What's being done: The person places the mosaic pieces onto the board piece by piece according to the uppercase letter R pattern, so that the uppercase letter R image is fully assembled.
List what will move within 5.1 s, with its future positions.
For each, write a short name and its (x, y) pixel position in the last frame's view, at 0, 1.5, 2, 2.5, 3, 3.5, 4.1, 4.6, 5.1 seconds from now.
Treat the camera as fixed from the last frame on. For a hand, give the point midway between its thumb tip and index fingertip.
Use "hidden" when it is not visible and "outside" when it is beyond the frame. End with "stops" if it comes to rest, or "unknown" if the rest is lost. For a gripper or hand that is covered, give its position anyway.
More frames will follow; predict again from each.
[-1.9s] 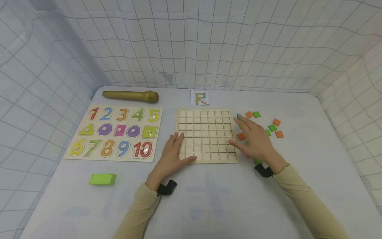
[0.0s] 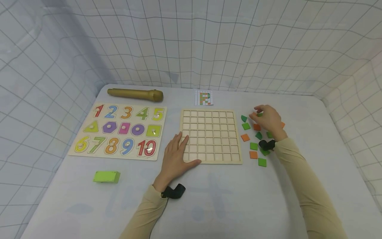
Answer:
orange square tile: (253, 116) (248, 111) (219, 110) (204, 115) (201, 118) stops
right hand: (247, 113) (241, 111) (213, 109) (197, 116) (193, 118) (194, 119) (194, 119) (196, 116) (210, 107)

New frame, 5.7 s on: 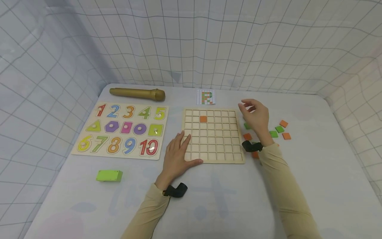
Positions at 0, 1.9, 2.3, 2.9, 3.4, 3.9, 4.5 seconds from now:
green square tile: (247, 125) (248, 125) (241, 120) (213, 120) (204, 125) stops
right hand: (234, 103) (242, 126) (235, 121) (209, 121) (200, 124) stops

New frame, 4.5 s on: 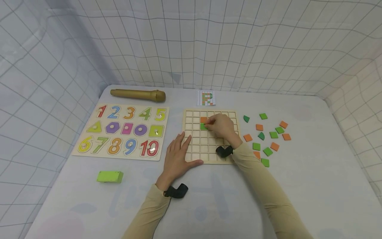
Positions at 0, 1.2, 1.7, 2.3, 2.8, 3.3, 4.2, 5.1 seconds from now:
orange square tile: (259, 127) (259, 127) (259, 127) (259, 127) (259, 127) (259, 127) (239, 119) (205, 131)
right hand: (198, 126) (219, 115) (240, 109) (251, 117) (253, 125) (253, 127) (232, 121) (198, 131)

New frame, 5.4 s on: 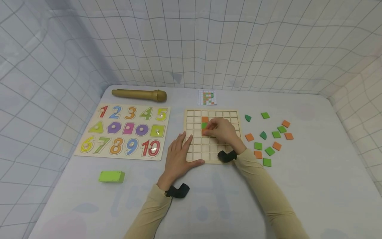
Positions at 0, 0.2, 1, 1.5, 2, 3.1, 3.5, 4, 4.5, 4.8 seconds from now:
green square tile: (265, 116) (265, 116) (265, 116) (265, 116) (265, 116) (265, 116) (265, 116) (265, 115) (265, 113) (256, 113)
right hand: (199, 132) (199, 132) (200, 133) (207, 122) (231, 103) (260, 100) (259, 107) (259, 114) (258, 113) (248, 112)

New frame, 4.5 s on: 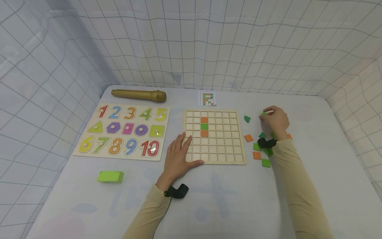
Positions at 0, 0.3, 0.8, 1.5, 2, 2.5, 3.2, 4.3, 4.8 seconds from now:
green square tile: (264, 114) (255, 113) (222, 124) (204, 140) stops
right hand: (257, 114) (247, 113) (216, 124) (199, 138) (199, 139) (199, 140) (222, 122) (243, 126) (242, 133)

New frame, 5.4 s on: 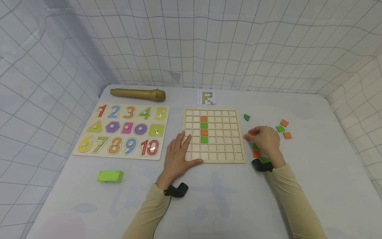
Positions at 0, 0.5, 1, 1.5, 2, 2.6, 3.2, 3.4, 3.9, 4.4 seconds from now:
orange square tile: (247, 137) (247, 135) (245, 133) (221, 136) (206, 145) (204, 148) stops
right hand: (241, 135) (240, 135) (237, 133) (214, 139) (199, 145) (198, 146) (199, 147) (199, 147) (200, 146) (220, 133)

